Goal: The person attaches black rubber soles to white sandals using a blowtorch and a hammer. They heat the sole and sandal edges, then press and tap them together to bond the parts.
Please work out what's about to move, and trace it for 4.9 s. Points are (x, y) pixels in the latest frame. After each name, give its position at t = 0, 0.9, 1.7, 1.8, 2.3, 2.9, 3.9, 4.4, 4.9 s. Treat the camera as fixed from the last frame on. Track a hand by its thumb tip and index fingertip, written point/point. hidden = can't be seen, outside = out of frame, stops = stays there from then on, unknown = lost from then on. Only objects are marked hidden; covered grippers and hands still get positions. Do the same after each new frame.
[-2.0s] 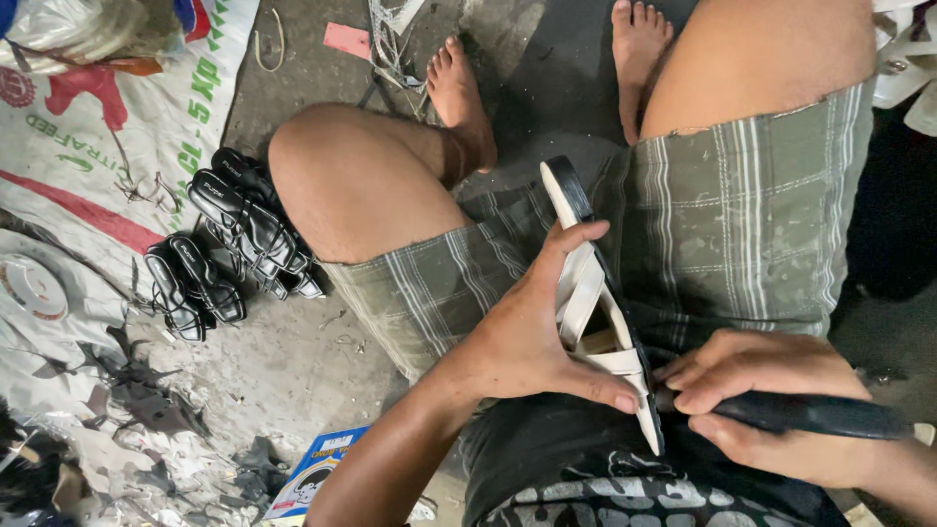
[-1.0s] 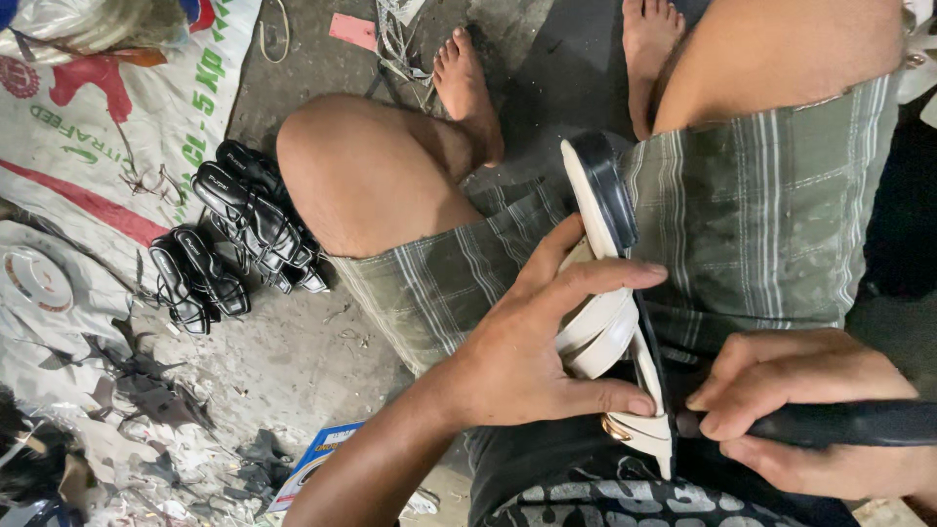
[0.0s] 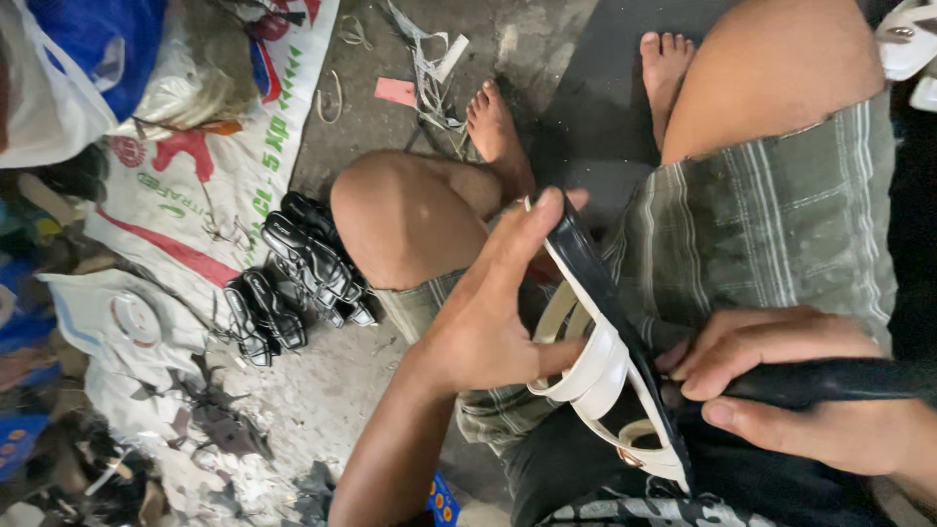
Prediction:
white strappy sandal: (612, 351) (633, 367) (647, 377) (651, 381) (721, 318) (734, 223) (695, 149) (721, 250) (721, 264)
black-handled hammer: (791, 384) (806, 338) (802, 304) (796, 291) hidden hidden hidden (763, 338) (763, 338)
left hand: (600, 356)/(548, 202) (615, 349)/(603, 231) (628, 343)/(623, 245) (631, 344)/(628, 245) (591, 250)/(573, 193) (605, 205)/(697, 130) (635, 177)/(607, 116) (657, 267)/(677, 206) (649, 274)/(660, 215)
right hand: (711, 413)/(696, 394) (702, 385)/(682, 365) (695, 359)/(672, 337) (686, 353)/(664, 331) (741, 362)/(715, 290) (852, 248)/(806, 167) (807, 239)/(790, 159) (803, 249)/(785, 213) (797, 262)/(802, 212)

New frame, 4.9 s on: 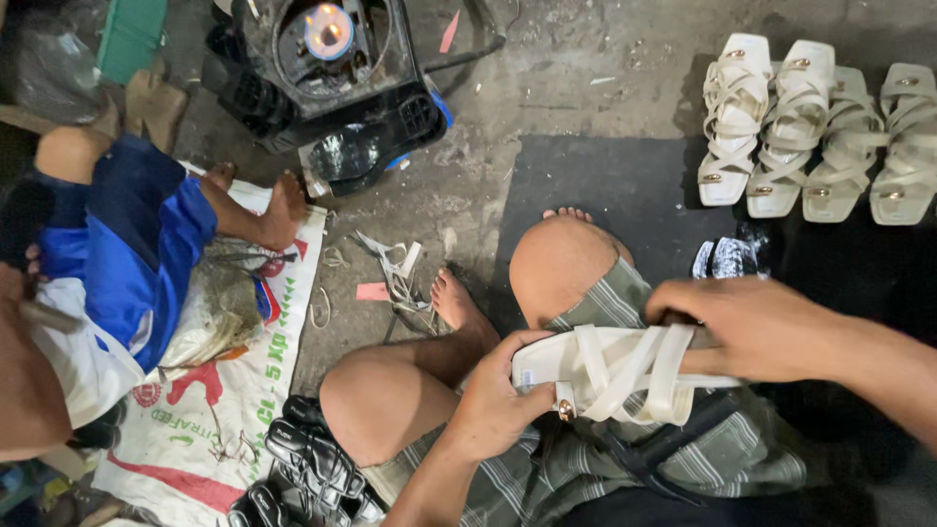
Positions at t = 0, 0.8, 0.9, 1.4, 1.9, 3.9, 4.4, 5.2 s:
white strappy sandal: (622, 373) (644, 230) (646, 234) (632, 236) (632, 236) (871, 139) (843, 163) hidden
left hand: (560, 394)/(558, 344) (406, 302)/(377, 260) (374, 308)/(350, 274) (332, 349)/(319, 339) (333, 346)/(325, 339) (362, 317)/(335, 299) (370, 316)/(345, 300) (365, 145)/(342, 136)
right hand: (672, 361)/(663, 321) (695, 301)/(683, 286) (679, 290)/(669, 284) (634, 314)/(657, 312) (646, 308)/(661, 299) (852, 160)/(898, 152) (813, 245)/(812, 250) (435, 106)/(444, 100)

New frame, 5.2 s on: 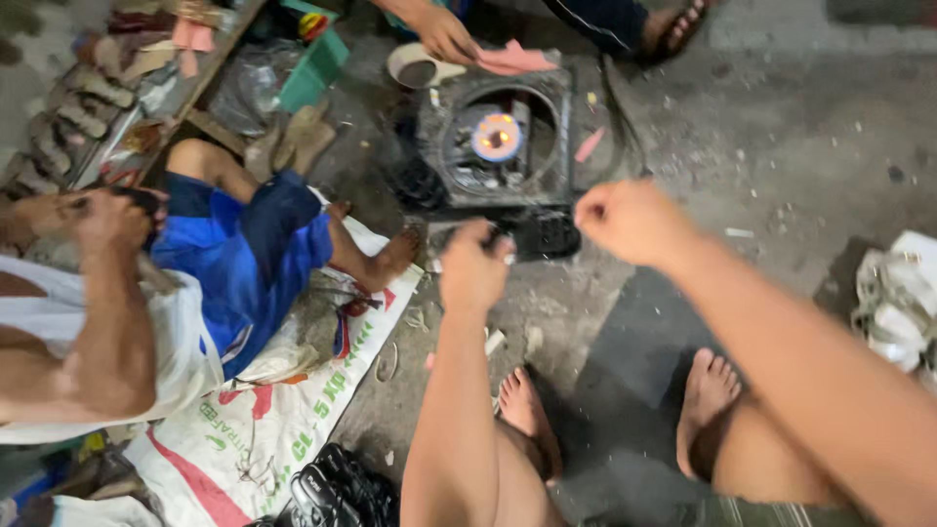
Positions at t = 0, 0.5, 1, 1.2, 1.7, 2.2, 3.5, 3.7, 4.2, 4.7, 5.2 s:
black rubber sole: (524, 237) (508, 239) (505, 244) (506, 246) (498, 248) (493, 229) (462, 165) (491, 143) (501, 162) (541, 225) (514, 172)
left hand: (513, 243)/(491, 226) (556, 285)/(529, 280) (548, 266)/(542, 270) (545, 265)/(550, 268) (546, 272)/(546, 268) (465, 224)/(457, 198) (493, 217)/(474, 188) (527, 234)/(508, 213) (537, 234)/(515, 212) (536, 274)/(514, 247) (507, 228)/(485, 219)
right hand: (591, 222)/(599, 216) (557, 247)/(575, 241) (546, 243)/(550, 245) (552, 238)/(552, 241) (559, 237)/(544, 237) (565, 245)/(529, 213) (516, 211)/(526, 170) (537, 180)/(552, 146) (538, 194)/(555, 162) (581, 241)/(566, 197) (565, 217)/(561, 133)

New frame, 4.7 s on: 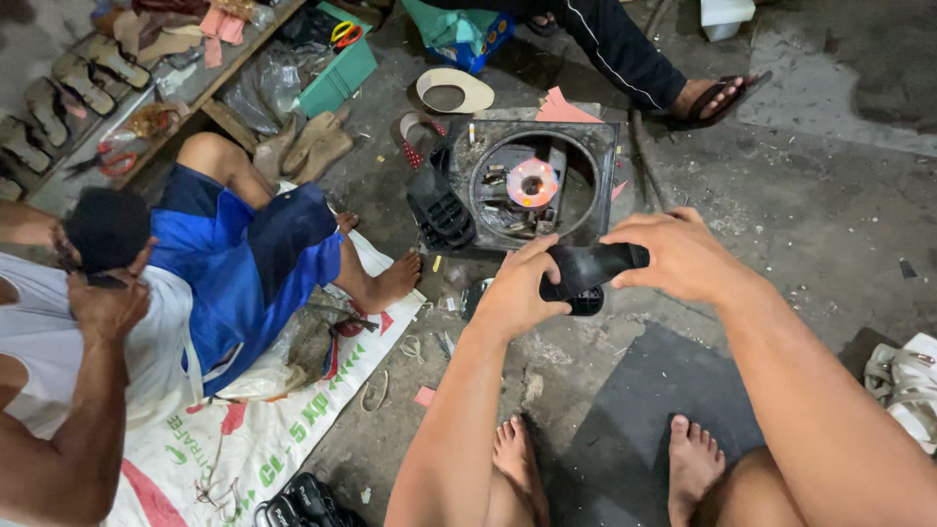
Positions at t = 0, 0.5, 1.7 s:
black rubber sole: (589, 266) (569, 208) (532, 217)
left hand: (564, 313)/(549, 283) (544, 262)/(525, 249) (531, 251)/(503, 251)
right hand: (619, 289)/(609, 242) (609, 262)/(623, 180) (686, 262)/(717, 199)

